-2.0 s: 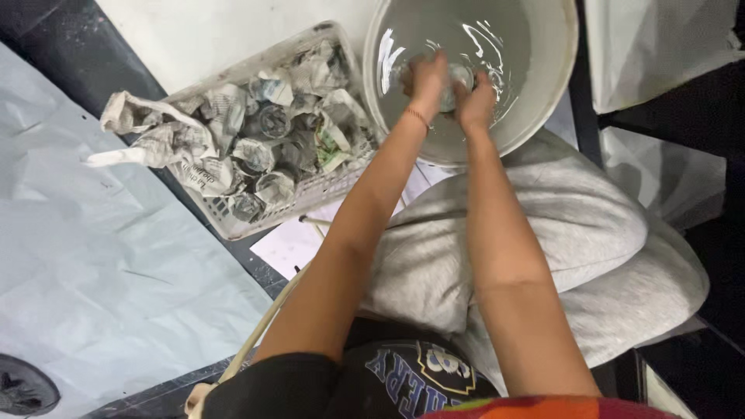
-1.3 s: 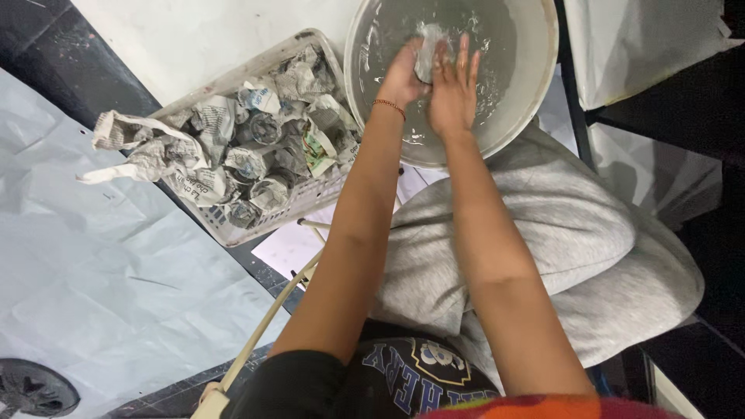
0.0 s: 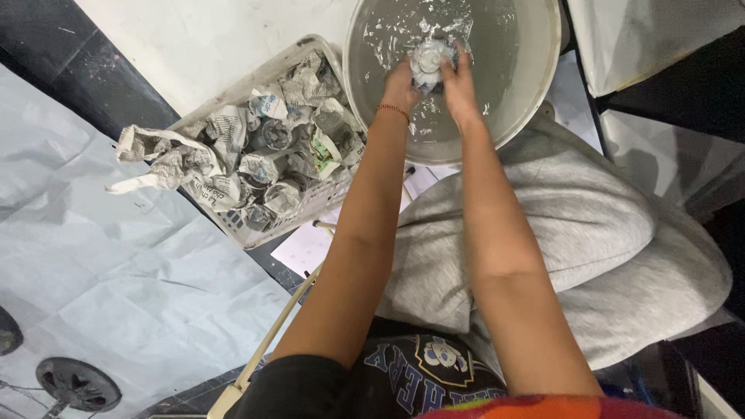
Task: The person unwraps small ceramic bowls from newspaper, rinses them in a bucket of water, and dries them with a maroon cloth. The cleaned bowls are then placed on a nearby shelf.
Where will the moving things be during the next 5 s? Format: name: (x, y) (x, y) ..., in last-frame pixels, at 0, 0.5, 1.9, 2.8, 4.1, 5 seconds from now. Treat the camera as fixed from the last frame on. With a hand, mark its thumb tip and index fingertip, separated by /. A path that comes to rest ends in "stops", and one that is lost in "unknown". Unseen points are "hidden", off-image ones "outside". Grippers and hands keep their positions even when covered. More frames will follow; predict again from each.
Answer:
small blue-and-white ceramic bowl: (431, 62) (439, 53) (420, 55) (446, 36) hidden (436, 338)
maroon cloth: hidden hidden outside outside (458, 76) (513, 106)
left hand: (413, 35)/(432, 38) (426, 39)/(434, 43) (422, 58)/(422, 51) (445, 69)/(451, 64) (443, 235)/(499, 177) (415, 339)/(476, 312)
right hand: (440, 56)/(452, 38) (437, 57)/(458, 49) (441, 96)/(442, 71) (481, 145)/(477, 122) (502, 246)/(529, 229) (520, 307)/(495, 264)

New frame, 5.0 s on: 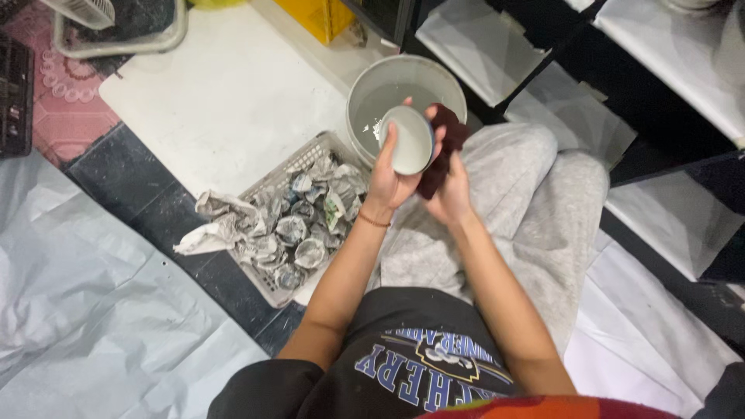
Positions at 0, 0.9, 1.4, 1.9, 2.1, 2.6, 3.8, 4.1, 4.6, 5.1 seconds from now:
small blue-and-white ceramic bowl: (406, 140) (404, 141) (413, 163) (413, 149) (417, 152) (432, 164) (449, 151) (429, 179) (431, 177) (423, 154)
maroon cloth: (445, 145) (473, 133) (416, 129) (482, 146) (477, 138) (483, 122) (417, 179) (423, 144) (427, 138) (427, 174)
left hand: (390, 126)/(412, 104) (361, 123)/(404, 102) (379, 139)/(411, 119) (381, 127)/(413, 108) (388, 127)/(418, 112) (405, 134)/(436, 127) (397, 149)/(443, 109) (401, 157)/(440, 120) (405, 146)/(441, 128) (376, 138)/(417, 112)
right hand: (454, 140)/(431, 126) (496, 132)/(475, 114) (427, 144)/(434, 113) (514, 134)/(513, 126) (515, 122)/(522, 118) (526, 87)/(538, 80) (423, 210)/(437, 171) (444, 154)/(458, 137) (451, 154)/(459, 137) (443, 186)/(457, 170)

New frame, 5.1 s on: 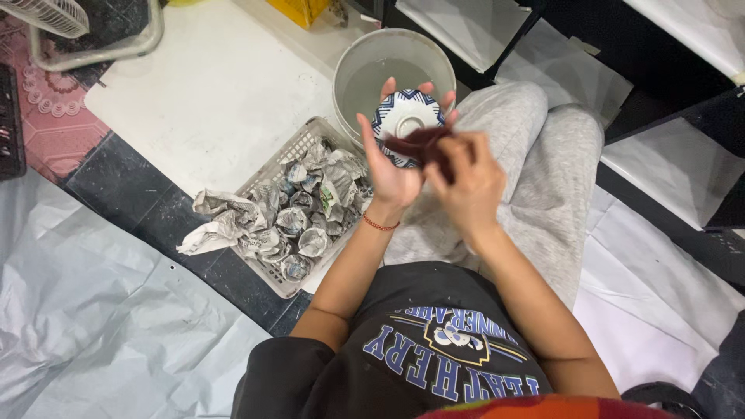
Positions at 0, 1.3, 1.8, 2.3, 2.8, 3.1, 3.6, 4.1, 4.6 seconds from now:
small blue-and-white ceramic bowl: (409, 125) (400, 121) (386, 123) (381, 111) (402, 129) (413, 138) (409, 115) (458, 133) (521, 140)
maroon cloth: (426, 147) (432, 145) (416, 159) (402, 193) (410, 123) (435, 106) (427, 142) (526, 154) (501, 181)
left hand: (357, 114)/(397, 80) (346, 108)/(400, 66) (336, 116)/(368, 77) (335, 97)/(355, 62) (377, 124)/(434, 97) (387, 122)/(433, 102) (385, 119)/(413, 74) (436, 109)/(456, 98) (493, 104)/(548, 104)
right hand: (434, 156)/(446, 136) (424, 159)/(422, 138) (407, 148)/(415, 138) (384, 213)/(396, 204) (400, 162)/(391, 137) (437, 141)/(434, 108) (425, 165)/(447, 121) (522, 132)/(533, 107) (484, 199)/(494, 162)

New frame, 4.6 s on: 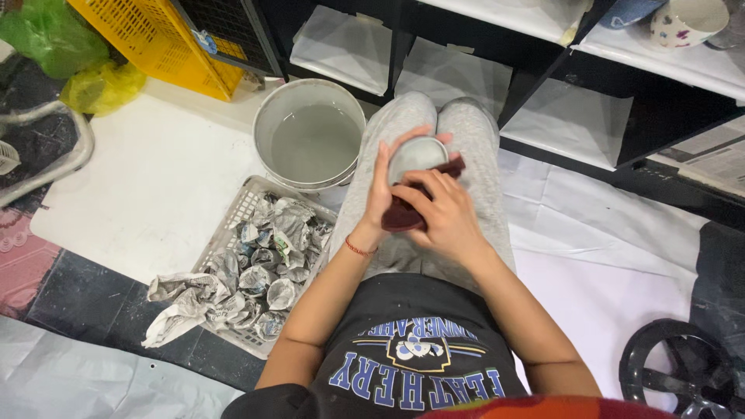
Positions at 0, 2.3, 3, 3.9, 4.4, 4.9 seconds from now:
maroon cloth: (414, 201) (483, 5) (320, 62) (305, 151) (305, 163) (330, 172)
left hand: (382, 139)/(429, 125) outside (368, 125)/(328, 75) (274, 169)/(260, 129) (315, 171)/(329, 176) (347, 179)/(340, 184)
right hand: (408, 220)/(400, 188) outside (314, 40)/(308, 34) (316, 154)/(292, 139) (315, 152)/(284, 151) (331, 164)/(325, 161)

